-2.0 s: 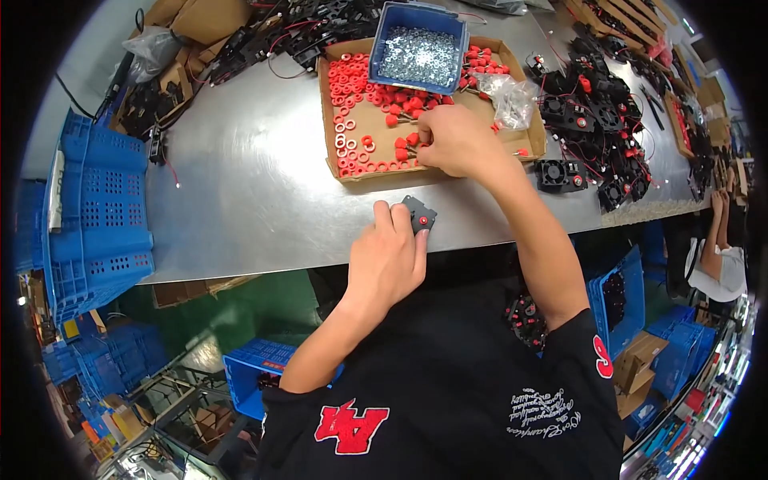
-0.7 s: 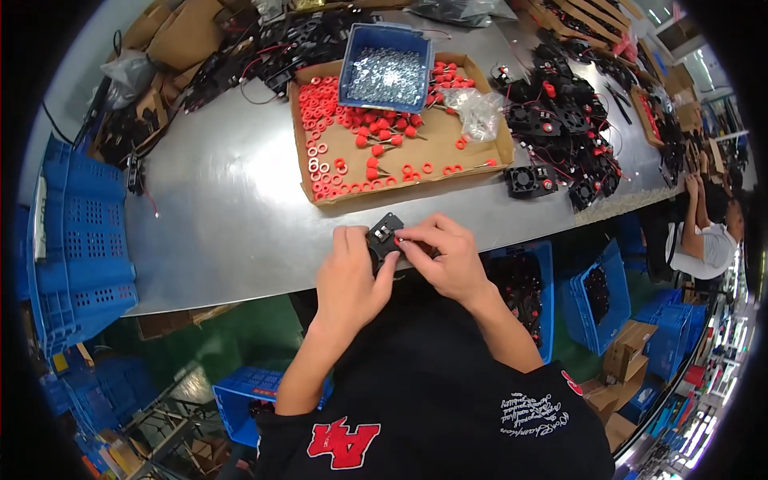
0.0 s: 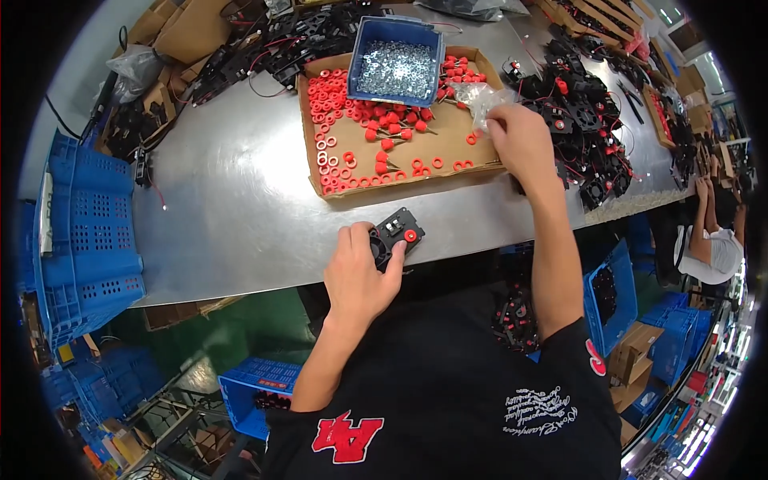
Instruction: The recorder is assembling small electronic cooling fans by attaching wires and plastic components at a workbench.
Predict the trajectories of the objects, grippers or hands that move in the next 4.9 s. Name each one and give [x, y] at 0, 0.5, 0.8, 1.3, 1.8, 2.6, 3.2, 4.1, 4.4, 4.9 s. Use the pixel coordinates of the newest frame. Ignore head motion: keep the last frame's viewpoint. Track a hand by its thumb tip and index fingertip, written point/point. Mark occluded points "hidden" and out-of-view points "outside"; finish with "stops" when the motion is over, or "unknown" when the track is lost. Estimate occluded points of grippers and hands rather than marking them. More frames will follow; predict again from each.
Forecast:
right hand: [490, 119]/[493, 116] [488, 111]/[489, 107] [488, 107]/[491, 104] [430, 236]/[426, 230] [405, 190]/[401, 179] [408, 70]/[411, 69] [429, 233]/[418, 221] [432, 239]/[427, 224] [436, 249]/[430, 226] [433, 246]/[430, 227]

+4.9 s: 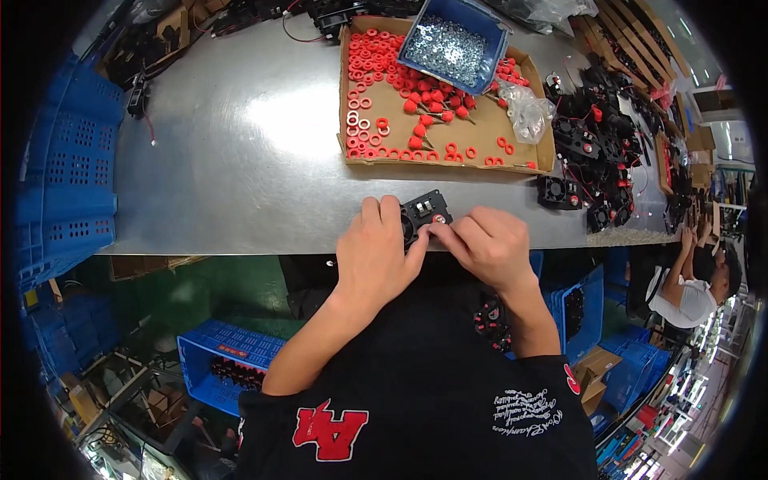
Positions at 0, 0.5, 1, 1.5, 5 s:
black fan assembly with red knob: [424, 215] [424, 215] [424, 214] [432, 226] [410, 228]
red plastic ring: [439, 220] [438, 220] [437, 220] [428, 224] [409, 221]
left hand: [426, 230]/[394, 217] [426, 229]/[395, 215] [426, 229]/[394, 217] [418, 233]/[420, 240] [398, 235]/[411, 246]

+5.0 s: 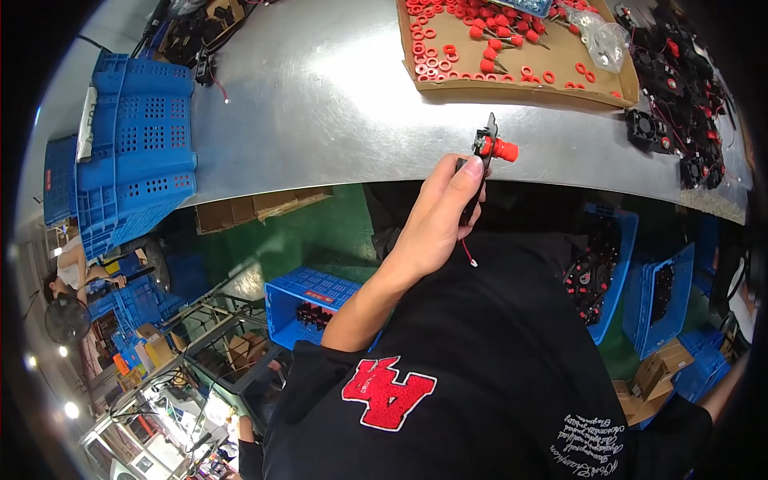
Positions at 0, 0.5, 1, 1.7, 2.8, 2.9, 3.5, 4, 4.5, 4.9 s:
black fan assembly with red wire: [204, 67] [204, 67] [204, 67] [204, 67] [215, 86] [257, 115] [409, 160] [422, 160] [438, 167] [417, 178]
red knob with metal shaft: hidden hidden hidden hidden hidden hidden hidden hidden [472, 180] [452, 184]
left hand: [473, 157]/[491, 175] [473, 152]/[489, 173] [471, 155]/[488, 171] [522, 189]/[518, 172] [205, 103]/[217, 91] [255, 141]/[260, 120] [445, 163]/[426, 153] [453, 152]/[455, 151] [467, 178]/[468, 171] [451, 185]/[448, 173]

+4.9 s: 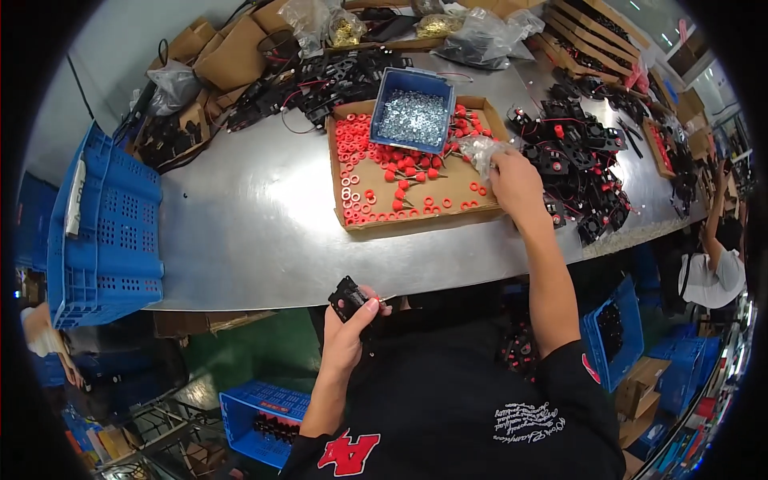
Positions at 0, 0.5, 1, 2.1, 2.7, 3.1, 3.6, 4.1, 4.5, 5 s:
black fan assembly with red wire: [349, 301] [341, 307] [316, 315] [308, 313] [310, 307] [330, 295] [354, 297] [358, 289] [369, 296] [383, 293]
red knob with metal shaft: [378, 301] [376, 301] [356, 306] [355, 303] [354, 295] [373, 289] [389, 298] [391, 289] [406, 274] [404, 275]
red plastic spacer ring: hidden hidden hidden hidden hidden [382, 276] [391, 280] [394, 288] [411, 269] [403, 272]
left hand: [376, 302]/[374, 293] [374, 306]/[369, 294] [359, 313]/[354, 298] [350, 309]/[350, 297] [349, 300]/[349, 289] [368, 295]/[364, 282] [387, 299]/[384, 290] [383, 285]/[382, 277] [366, 280]/[389, 278] [381, 291]/[391, 278]
right hand: [497, 165]/[498, 161] [398, 194]/[396, 186] [378, 187]/[381, 183] [376, 160]/[378, 155] [373, 161]/[380, 157] [392, 277]/[384, 267] [402, 283]/[392, 273] [398, 293]/[396, 270] [419, 270]/[409, 257] [402, 286]/[395, 273]

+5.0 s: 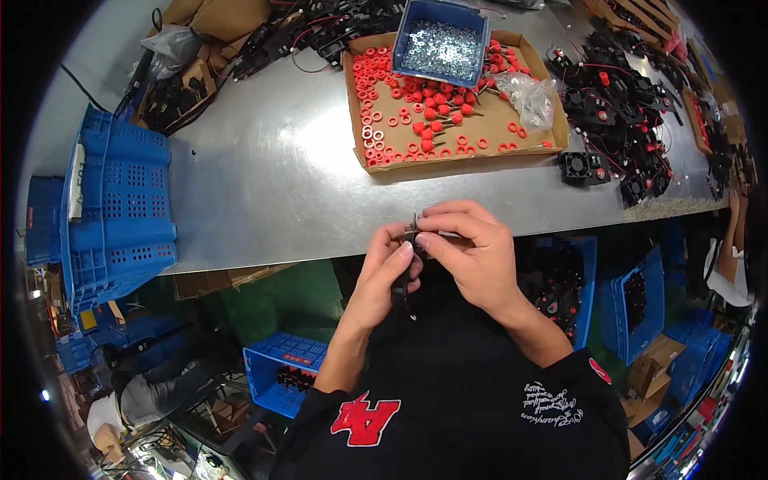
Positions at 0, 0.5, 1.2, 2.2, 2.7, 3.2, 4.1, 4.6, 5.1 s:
black fan assembly with red wire: [408, 248] [416, 241] [430, 213] stops
left hand: [406, 242]/[417, 227] [419, 239]/[420, 225] [444, 229]/[412, 205] [447, 230]/[421, 218] [445, 230]/[415, 207] stops
right hand: [430, 237]/[422, 222] [441, 232]/[442, 204] [462, 216]/[460, 181] [453, 220]/[445, 207] [543, 110]/[543, 102] [531, 97]/[528, 94] [452, 220]/[447, 210] [468, 196]/[460, 181] [455, 53]/[454, 57]

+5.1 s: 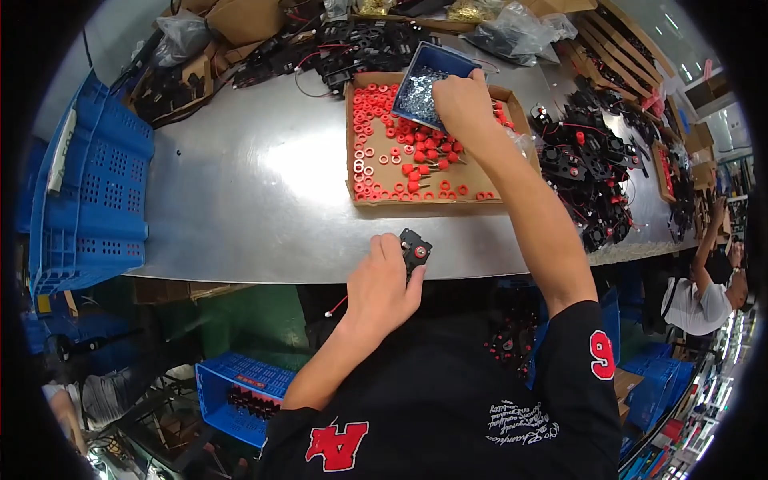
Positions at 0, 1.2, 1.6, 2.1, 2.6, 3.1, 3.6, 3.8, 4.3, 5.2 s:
black fan assembly with red wire: [413, 251] [415, 250] [411, 251] [411, 250] [412, 249] [416, 249] [415, 249] [415, 249] [399, 260] [410, 279]
red knob with metal shaft: hidden hidden hidden hidden hidden hidden hidden hidden [418, 250] [427, 269]
red plastic spacer ring: hidden hidden hidden hidden hidden hidden hidden hidden [411, 249] [419, 268]
red plastic ring: [420, 252] [422, 251] [419, 253] [418, 252] [420, 251] [422, 251] [422, 251] [421, 250] [404, 249] [410, 265]
small metal nut: hidden [447, 222] [422, 251] [422, 251] [422, 251] [422, 251] [421, 252] [422, 250] hidden hidden
left hand: [420, 267]/[396, 246] [420, 269]/[397, 249] [418, 269]/[394, 251] [419, 269]/[396, 250] [421, 268]/[397, 248] [418, 269]/[398, 247] [423, 267]/[397, 248] [422, 267]/[397, 247] [402, 267]/[399, 245] [409, 286]/[412, 259]
right hand: [450, 100]/[448, 103] [456, 215]/[447, 210] [432, 248]/[430, 239] [431, 248]/[425, 239] [433, 260]/[426, 247] [429, 262]/[439, 254] [441, 259]/[437, 250] [448, 253]/[440, 243] [443, 267]/[443, 236] [438, 282]/[437, 258]

